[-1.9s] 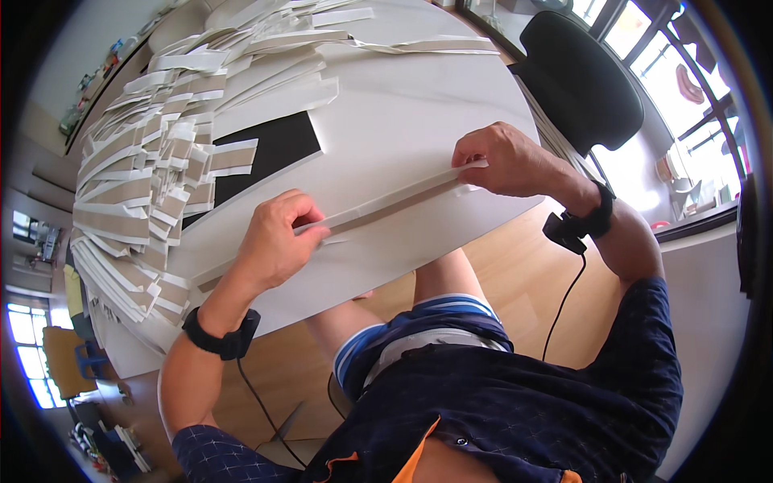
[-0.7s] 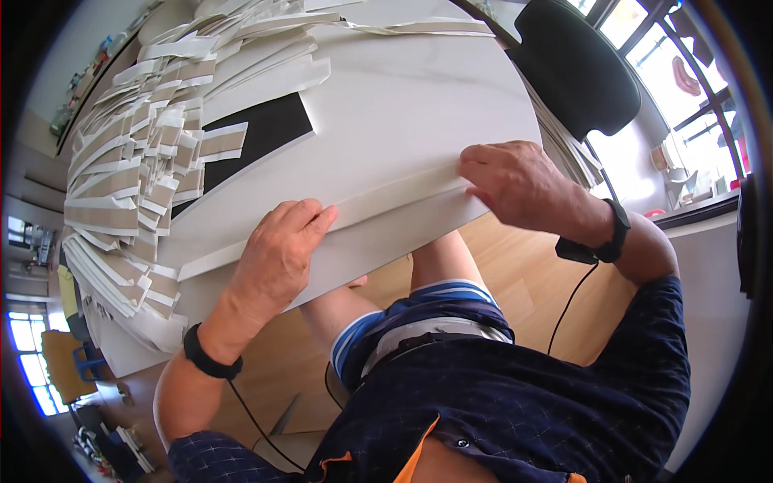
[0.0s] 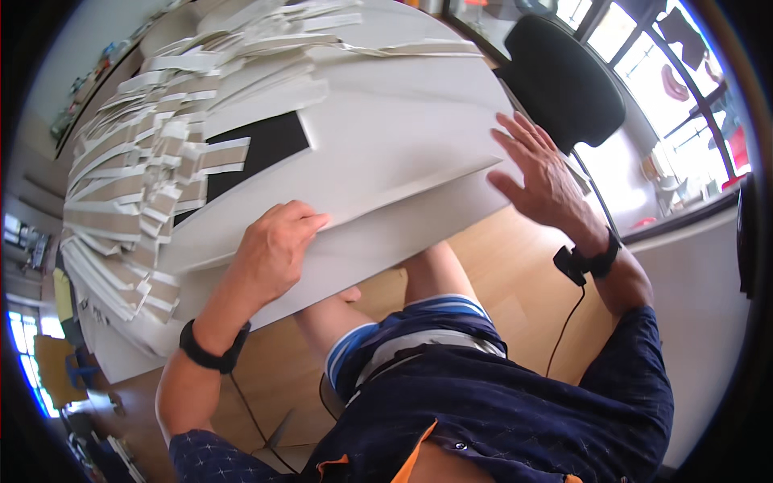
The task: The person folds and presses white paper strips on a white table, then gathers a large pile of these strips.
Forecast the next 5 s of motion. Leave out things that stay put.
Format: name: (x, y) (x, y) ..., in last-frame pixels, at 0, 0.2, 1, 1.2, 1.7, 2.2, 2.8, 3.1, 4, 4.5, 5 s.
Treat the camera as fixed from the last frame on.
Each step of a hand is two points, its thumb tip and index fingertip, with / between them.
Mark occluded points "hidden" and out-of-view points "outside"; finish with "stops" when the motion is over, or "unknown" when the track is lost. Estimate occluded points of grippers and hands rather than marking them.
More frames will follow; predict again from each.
white and tan paper strip: (341, 217) (336, 203) (317, 224) (321, 225) (321, 225) (321, 224) (328, 216) (339, 216) (340, 237) (347, 234) (413, 117)
left hand: (302, 229)/(321, 211) (307, 215)/(320, 203) (255, 255)/(261, 248) (261, 257)/(263, 246) (228, 274)/(225, 248) (319, 277)/(290, 220) (239, 296)/(205, 252) unknown
right hand: (490, 173)/(497, 130) (396, 194)/(379, 169) (410, 196)/(407, 191) (371, 243)/(351, 205) (346, 274)/(329, 209) (358, 269)/(343, 204) (304, 307)/(285, 231) (446, 234)/(451, 162) (513, 201)/(508, 193) (515, 204)/(511, 201) (566, 189)/(561, 183)

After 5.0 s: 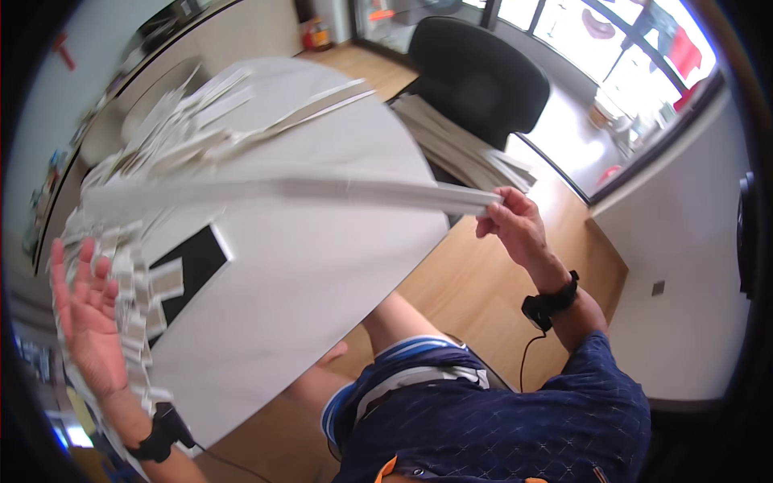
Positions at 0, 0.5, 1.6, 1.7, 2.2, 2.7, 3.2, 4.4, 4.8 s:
white and tan paper strip: (316, 188) (472, 138) hidden hidden hidden hidden hidden hidden hidden
creased white and tan paper strip: (268, 130) (268, 130) (264, 148) (278, 170) (260, 312) (268, 337) (270, 337) (259, 345) (261, 343)
left hand: (79, 293)/(76, 246) (196, 277)/(197, 259) (183, 293)/(185, 272) (171, 296)/(171, 269) (243, 351)/(231, 328) (251, 343)/(228, 319) (264, 352)/(255, 345) (271, 370)/(260, 346) (266, 371)/(259, 350)
right hand: (495, 205)/(489, 200) (534, 173)/(544, 172) (290, 151)/(280, 143) (309, 169)/(294, 163) (314, 283)/(294, 279) (301, 276)/(297, 279) (282, 305)/(286, 301) (280, 320)/(276, 319) (282, 325)/(279, 318)

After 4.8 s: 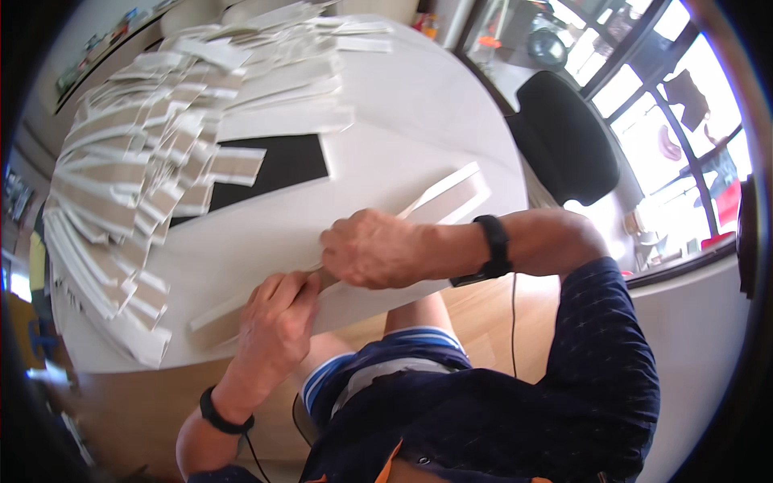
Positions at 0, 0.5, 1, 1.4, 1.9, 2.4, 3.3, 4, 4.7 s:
left hand: (310, 305)/(316, 280) (315, 308)/(318, 279) (315, 309)/(319, 279) (313, 307)/(317, 277) (311, 304)/(316, 276) (313, 305)/(316, 277) (316, 307)/(318, 275) (317, 314)/(317, 274) (317, 326)/(310, 286)
right hand: (348, 265)/(349, 257) (380, 239)/(375, 232) (395, 223)/(397, 219) (390, 187)/(388, 187) (393, 218)/(388, 210) (367, 230)/(359, 221) (328, 255)/(329, 251) (318, 253)/(320, 249) (302, 229)/(297, 229)

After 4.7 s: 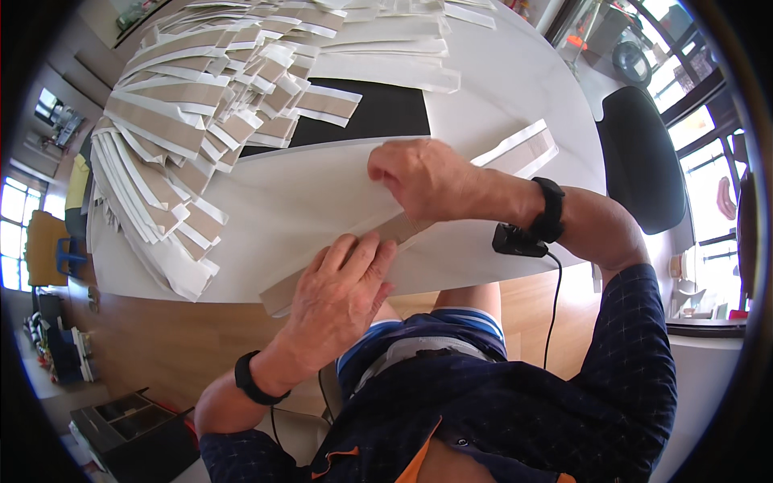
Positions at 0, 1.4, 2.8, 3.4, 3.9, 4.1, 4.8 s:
creased white and tan paper strip: (405, 225) (412, 226) (391, 222) (394, 226) (390, 224) (390, 224) (389, 232)
left hand: (383, 288)/(388, 245) (343, 268)/(355, 257) (332, 266)/(333, 260) (330, 267)/(335, 264) (353, 259)/(361, 249) (356, 266)/(366, 244) (305, 271)/(317, 261)
right hand: (388, 183)/(384, 182) (496, 226)/(498, 218) (368, 237)/(381, 223) (362, 243)/(372, 226) (372, 240)/(383, 235) (374, 237)/(381, 235) (386, 232)/(385, 238)

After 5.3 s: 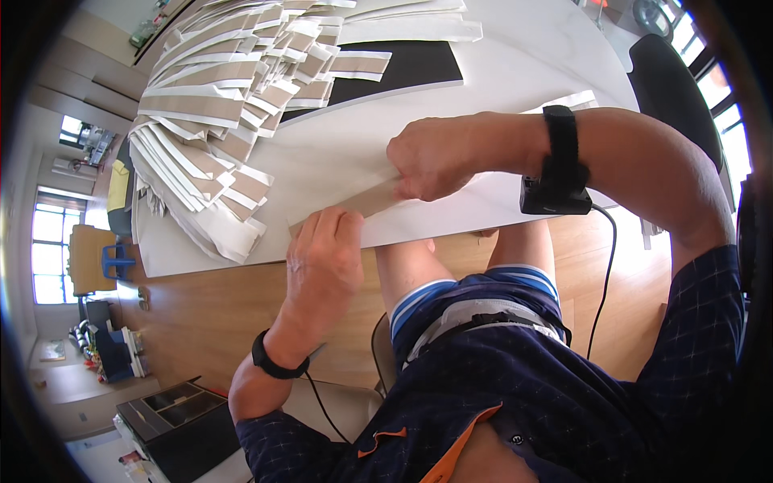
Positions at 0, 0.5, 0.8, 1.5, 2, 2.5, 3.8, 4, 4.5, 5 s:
creased white and tan paper strip: (429, 176) (424, 178) (418, 181) (425, 178) (430, 173) (449, 172) (471, 162) (459, 169) (464, 166) (472, 159)
left hand: (346, 232)/(355, 218) (310, 258)/(319, 237) (308, 259)/(313, 245) (399, 217)/(405, 200) (404, 224)/(417, 199) (427, 222)/(438, 186) (460, 241)/(454, 182) (429, 209)/(432, 170) (466, 172)/(460, 139) (477, 169)/(467, 152)
right hand: (414, 194)/(428, 185) (402, 200)/(424, 180) (403, 198)/(425, 177) (418, 194)/(433, 183) (426, 196)/(437, 185) (487, 160)/(498, 149) (541, 195)/(525, 174) (575, 125)/(567, 103) (558, 137)/(545, 108) (570, 125)/(565, 111)

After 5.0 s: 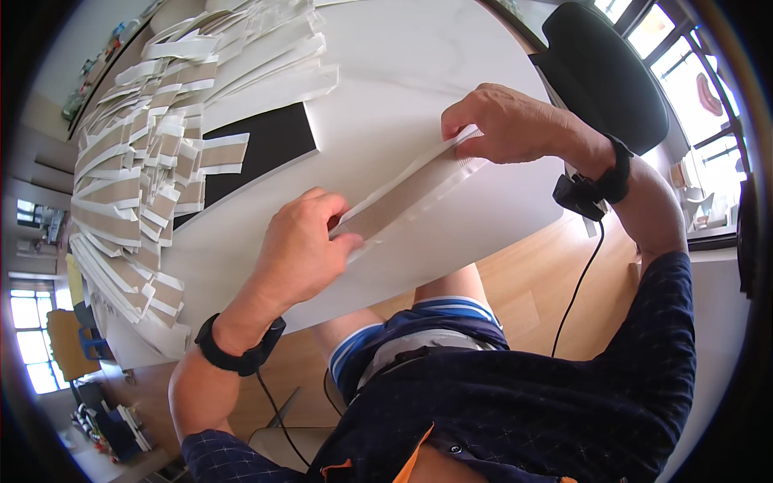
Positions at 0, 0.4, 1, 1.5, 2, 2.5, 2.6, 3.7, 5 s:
creased white and tan paper strip: (344, 231) (353, 230) (367, 234) (377, 233) (388, 231) (377, 213) (371, 213) (334, 254) (335, 238)
left hand: (352, 239)/(339, 224) (351, 240)/(335, 234) (354, 241)/(366, 234) (364, 248)/(365, 249) (361, 250)/(364, 246) (361, 222)/(366, 206) (364, 223)/(366, 204) (315, 264)/(316, 262) (272, 259)/(278, 253)
right hand: (457, 154)/(450, 137) (461, 157)/(462, 149) (471, 163)/(483, 164) (486, 172)/(488, 177) (446, 252)/(426, 192) (452, 210)/(432, 167) (432, 206)/(411, 177) (358, 281)/(332, 247) (360, 238)/(334, 226)

